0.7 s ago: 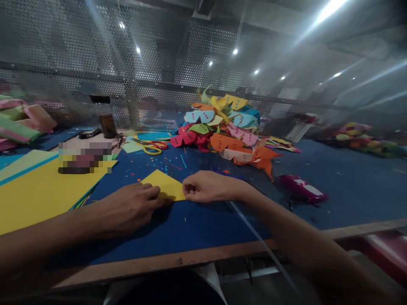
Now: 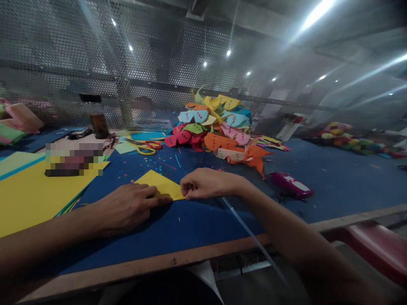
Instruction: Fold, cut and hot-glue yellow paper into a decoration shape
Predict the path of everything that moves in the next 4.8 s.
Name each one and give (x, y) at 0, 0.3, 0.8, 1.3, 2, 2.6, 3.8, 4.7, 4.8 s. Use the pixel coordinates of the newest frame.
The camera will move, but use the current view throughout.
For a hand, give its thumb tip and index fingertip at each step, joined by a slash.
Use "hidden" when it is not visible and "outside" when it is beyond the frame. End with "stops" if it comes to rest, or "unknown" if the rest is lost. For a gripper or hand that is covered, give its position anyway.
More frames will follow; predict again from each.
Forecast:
right hand: (189, 197)/(185, 197) (189, 196)/(186, 197) (193, 195)/(190, 197) (196, 196)/(189, 197) (196, 196)/(191, 197) (196, 196)/(193, 197) (195, 194)/(194, 196) (193, 191)/(190, 194) (185, 193)/(183, 194)

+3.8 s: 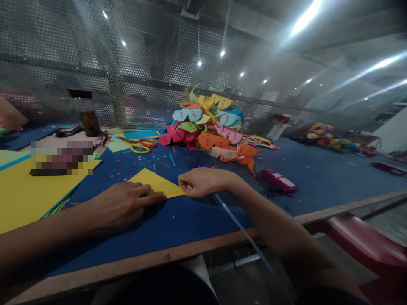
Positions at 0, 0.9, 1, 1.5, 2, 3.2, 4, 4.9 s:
left hand: (141, 200)/(166, 198) (140, 201)/(164, 199) (140, 201)/(164, 199) (140, 201)/(164, 200) (141, 202)/(165, 199) (141, 202)/(164, 199) (130, 200)/(132, 205) (108, 201)/(108, 207)
right hand: (189, 192)/(188, 193) (187, 188)/(184, 191) (179, 190)/(177, 192) (175, 193)/(170, 195) (187, 190)/(178, 195) (170, 193)/(167, 195) stops

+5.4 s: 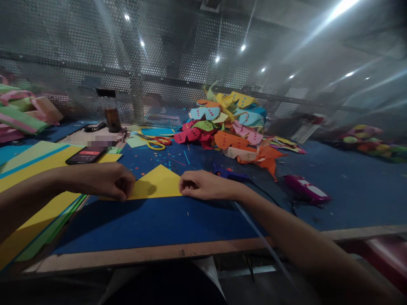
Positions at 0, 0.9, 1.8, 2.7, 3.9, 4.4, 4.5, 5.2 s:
left hand: (122, 197)/(122, 201) (102, 198)/(106, 202) (147, 194)/(146, 201) (147, 193)/(146, 197) unknown
right hand: (186, 192)/(182, 194) (182, 196)/(182, 195) stops

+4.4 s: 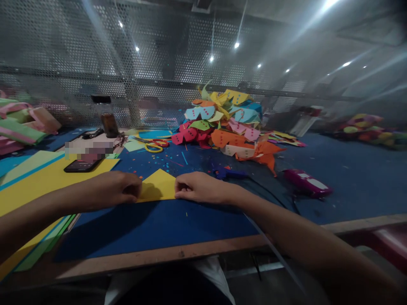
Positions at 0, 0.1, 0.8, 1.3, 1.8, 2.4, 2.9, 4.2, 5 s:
left hand: (135, 198)/(134, 201) (138, 199)/(142, 200) (156, 194)/(155, 196) (160, 195)/(167, 202) (161, 195)/(168, 202) (161, 196)/(166, 203) (162, 196)/(168, 203) (160, 196)/(172, 201) (159, 195)/(166, 204)
right hand: (178, 196)/(179, 197) (178, 196)/(179, 196) (178, 196)/(179, 196) (180, 195)/(178, 195) (183, 195)/(184, 195) (191, 195)/(191, 195) (197, 194)/(196, 194) (209, 190)/(197, 195) (184, 196)/(178, 196)

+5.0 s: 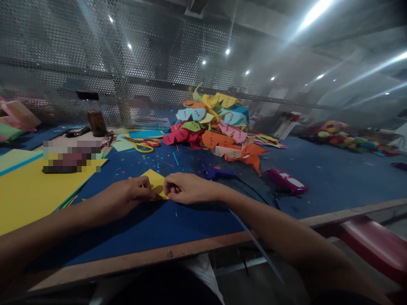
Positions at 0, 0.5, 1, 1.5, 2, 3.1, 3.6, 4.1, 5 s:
left hand: (149, 195)/(156, 204) (149, 196)/(157, 204) (148, 196)/(159, 203) (149, 196)/(159, 203) (150, 196)/(154, 203) (133, 200)/(130, 202) (130, 200)/(129, 201) (121, 203)/(116, 204) (109, 202)/(110, 203)
right hand: (174, 196)/(168, 196) (181, 195)/(167, 197) (187, 196)/(172, 199) (189, 194)/(173, 197) (167, 198)/(163, 198) stops

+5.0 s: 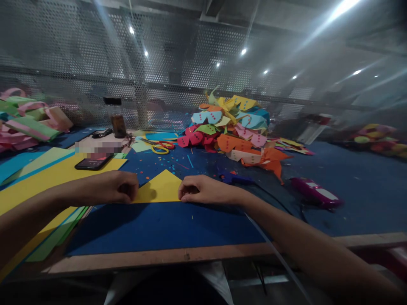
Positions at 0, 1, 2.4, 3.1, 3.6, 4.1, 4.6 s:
left hand: (128, 201)/(129, 202) (128, 202)/(122, 206) (148, 197)/(160, 204) (151, 197)/(151, 204) (151, 196)/(151, 202) stops

